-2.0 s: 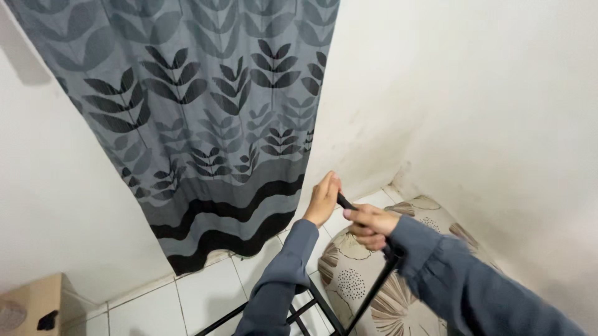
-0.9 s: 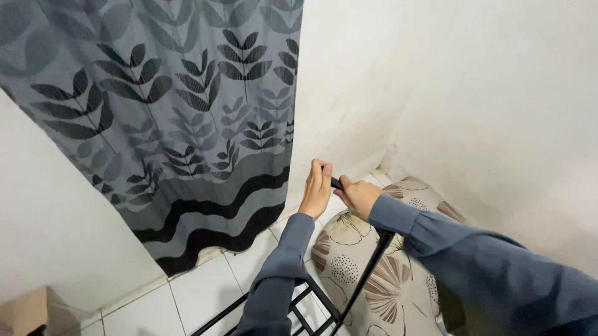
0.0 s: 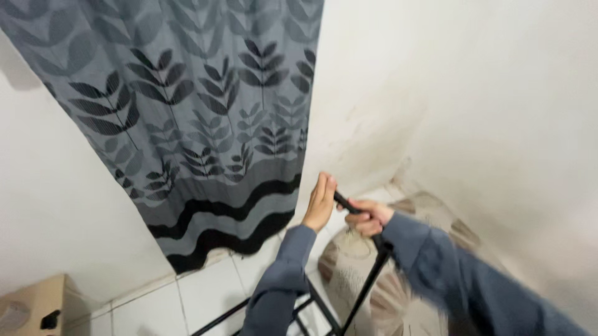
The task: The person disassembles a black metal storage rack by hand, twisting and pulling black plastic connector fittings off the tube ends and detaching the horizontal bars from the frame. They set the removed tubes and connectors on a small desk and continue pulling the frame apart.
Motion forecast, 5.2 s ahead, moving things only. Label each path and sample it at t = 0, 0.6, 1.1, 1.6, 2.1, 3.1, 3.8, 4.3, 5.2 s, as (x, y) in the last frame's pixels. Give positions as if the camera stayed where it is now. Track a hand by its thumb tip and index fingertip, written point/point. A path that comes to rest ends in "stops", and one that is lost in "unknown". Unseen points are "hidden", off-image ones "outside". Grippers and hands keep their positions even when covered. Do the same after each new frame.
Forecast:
black metal storage rack: (320, 301) (317, 299) (316, 290) (314, 291) (318, 286) (321, 283) (318, 290) (318, 274) (320, 262)
left hand: (330, 173)/(332, 178) (330, 168)/(330, 171) (369, 206)/(363, 202) (362, 206)/(355, 206) (363, 209)/(355, 206) (367, 211)/(357, 206) (336, 149)/(348, 175) (347, 146)/(368, 187) (353, 156)/(372, 189)
right hand: (347, 186)/(337, 197) (350, 191)/(342, 201) (359, 231)/(383, 208) (364, 234)/(370, 211) (367, 230)/(367, 212) (365, 227)/(369, 213) (404, 200)/(373, 195) (411, 203)/(371, 200) (393, 204)/(371, 206)

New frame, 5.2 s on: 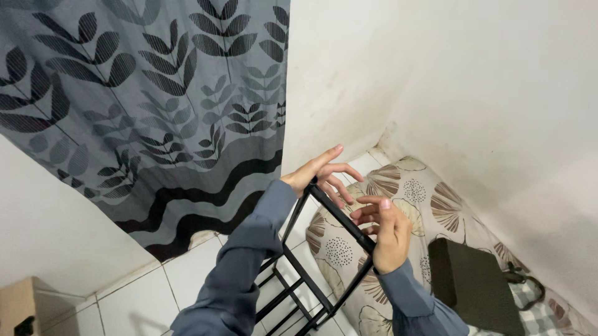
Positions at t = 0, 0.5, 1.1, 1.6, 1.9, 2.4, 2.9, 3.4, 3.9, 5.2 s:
black metal storage rack: (305, 277) (298, 289) (298, 298) (299, 294) (307, 299) (317, 292) (307, 294) outside outside outside
left hand: (338, 146)/(361, 181) (306, 141)/(334, 157) (315, 154)/(327, 180) (316, 152)/(329, 174) (319, 135)/(334, 153) (343, 143)/(373, 167) (337, 137)/(362, 146) (304, 195)/(294, 173) outside (12, 326)/outside
right hand: (386, 200)/(360, 201) (346, 188)/(328, 207) (325, 195)/(325, 199) (328, 188)/(325, 193) (430, 212)/(414, 187) (405, 244)/(421, 197) (373, 219)/(378, 197) (365, 212)/(357, 192) (320, 174)/(314, 186) (322, 171)/(326, 164)

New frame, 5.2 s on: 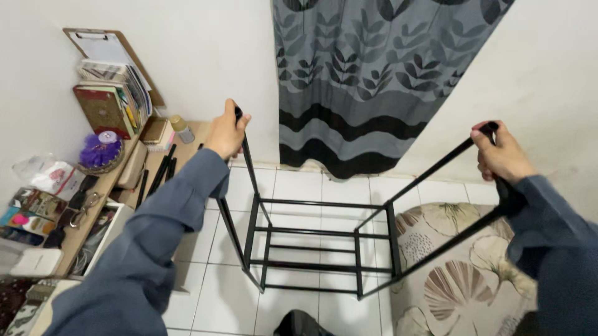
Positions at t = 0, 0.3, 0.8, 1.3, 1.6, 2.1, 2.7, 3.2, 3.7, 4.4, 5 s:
black metal storage rack: (320, 237) (319, 242) (322, 246) (327, 238) (291, 223) stops
black metal tube: hidden hidden hidden hidden hidden hidden (158, 194) (179, 196) (184, 199) (177, 180) (175, 182)
black metal tube: hidden hidden hidden hidden hidden hidden (178, 202) (178, 202) (187, 203) (189, 186) (183, 188)
left hand: (248, 115)/(236, 114) (249, 114)/(223, 73) (257, 125)/(231, 79) (277, 141)/(237, 94) (253, 126)/(226, 88) (102, 183)/(63, 146) (152, 209)/(143, 194) (174, 211)/(164, 198) (186, 217)/(184, 210) (176, 200)/(178, 190) (178, 199)/(177, 191)
right hand: (473, 134)/(478, 134) (495, 116)/(533, 85) (494, 137)/(514, 109) (484, 163)/(510, 127) (399, 143)/(433, 92) (101, 147)/(115, 108) (172, 195)/(181, 183) (173, 206)/(186, 196) (179, 203)/(187, 205) (171, 189)/(173, 185) (174, 190)/(176, 189)

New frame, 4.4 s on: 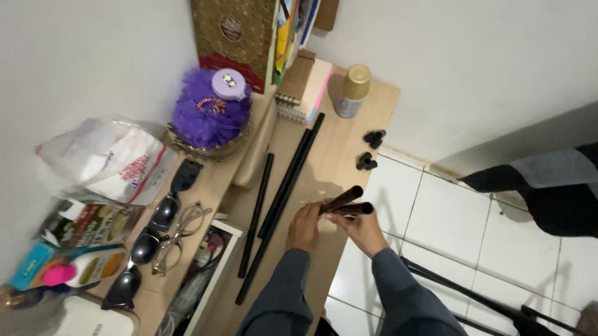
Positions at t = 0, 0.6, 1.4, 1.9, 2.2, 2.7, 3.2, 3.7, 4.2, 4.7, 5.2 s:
black metal tube: (350, 209) (338, 204) (340, 202) (341, 216) (336, 229) (338, 237) (356, 287) (369, 312) (374, 272) (399, 297) outside
black metal tube: (338, 201) (326, 198) (324, 208) (327, 223) (326, 236) (324, 250) outside (280, 327) (269, 308) outside outside
left hand: (312, 217)/(318, 201) (314, 215)/(316, 201) (329, 222)/(334, 217) (333, 241)/(337, 236) (337, 255)/(340, 250) (337, 259)/(340, 254) (330, 293)/(343, 270) (285, 313)/(275, 277) (268, 289)/(259, 263) (309, 292)/(299, 269) outside
right hand: (328, 215)/(328, 205) (326, 213)/(328, 210) (334, 199)/(328, 201) (336, 212)/(333, 222) (332, 225)/(331, 233) (333, 238)/(331, 243) (355, 272)/(333, 256) (367, 304)/(356, 292) (370, 270)/(360, 262) (392, 299)/(381, 281) unknown

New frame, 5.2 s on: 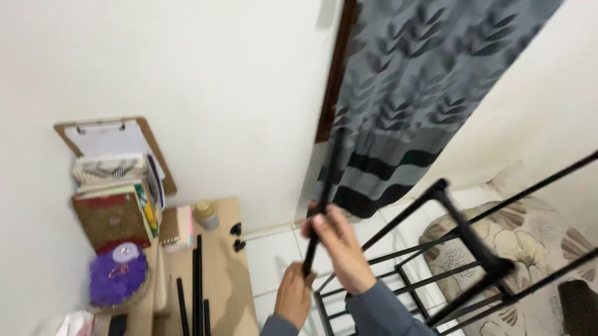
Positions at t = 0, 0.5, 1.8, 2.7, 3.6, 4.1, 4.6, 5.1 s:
black metal storage rack: (430, 275) (547, 286) (491, 255) (488, 258) (498, 254) (500, 259) (536, 234) (531, 253)
black metal tube: (323, 205) outside (525, 87) (514, 90) (537, 93) (535, 87) (562, 82) (571, 85)
left hand: (313, 275)/(306, 273) (426, 178)/(434, 154) (397, 182)/(396, 173) (399, 177)/(397, 167) (404, 176)/(402, 167) (406, 176)/(404, 165) stops
right hand: (318, 218)/(310, 210) outside/(591, 106) outside outside outside outside/(583, 3) outside outside

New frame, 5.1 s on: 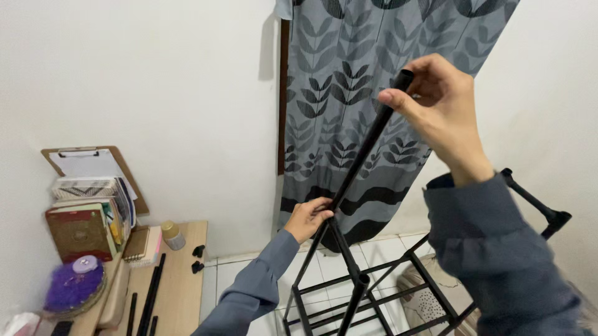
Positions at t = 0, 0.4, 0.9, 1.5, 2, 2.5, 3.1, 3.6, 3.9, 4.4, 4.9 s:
black metal storage rack: (369, 289) (370, 288) (370, 286) (382, 311) stops
black metal tube: (368, 145) (370, 144) (366, 136) (356, 149) (362, 146) (353, 138) (352, 138) (362, 142) (355, 144) (355, 145) (348, 144)
left hand: (330, 213)/(330, 202) (331, 212)/(333, 201) (337, 205)/(342, 190) (354, 170)/(352, 175) (375, 149)/(367, 164) (366, 157)/(352, 161) (363, 146)/(355, 154) (372, 156)/(362, 159) (365, 155)/(361, 165) (365, 164)/(355, 172) (356, 163)/(353, 171)
right hand: (381, 90)/(392, 74) (386, 93)/(404, 91) (379, 88)/(377, 82) (386, 91)/(369, 79) (376, 92)/(373, 83) (365, 89)/(382, 75) (358, 94)/(375, 82) (393, 38)/(379, 68) (376, 53)/(367, 85) (386, 51)/(367, 98) (389, 62)/(359, 99)

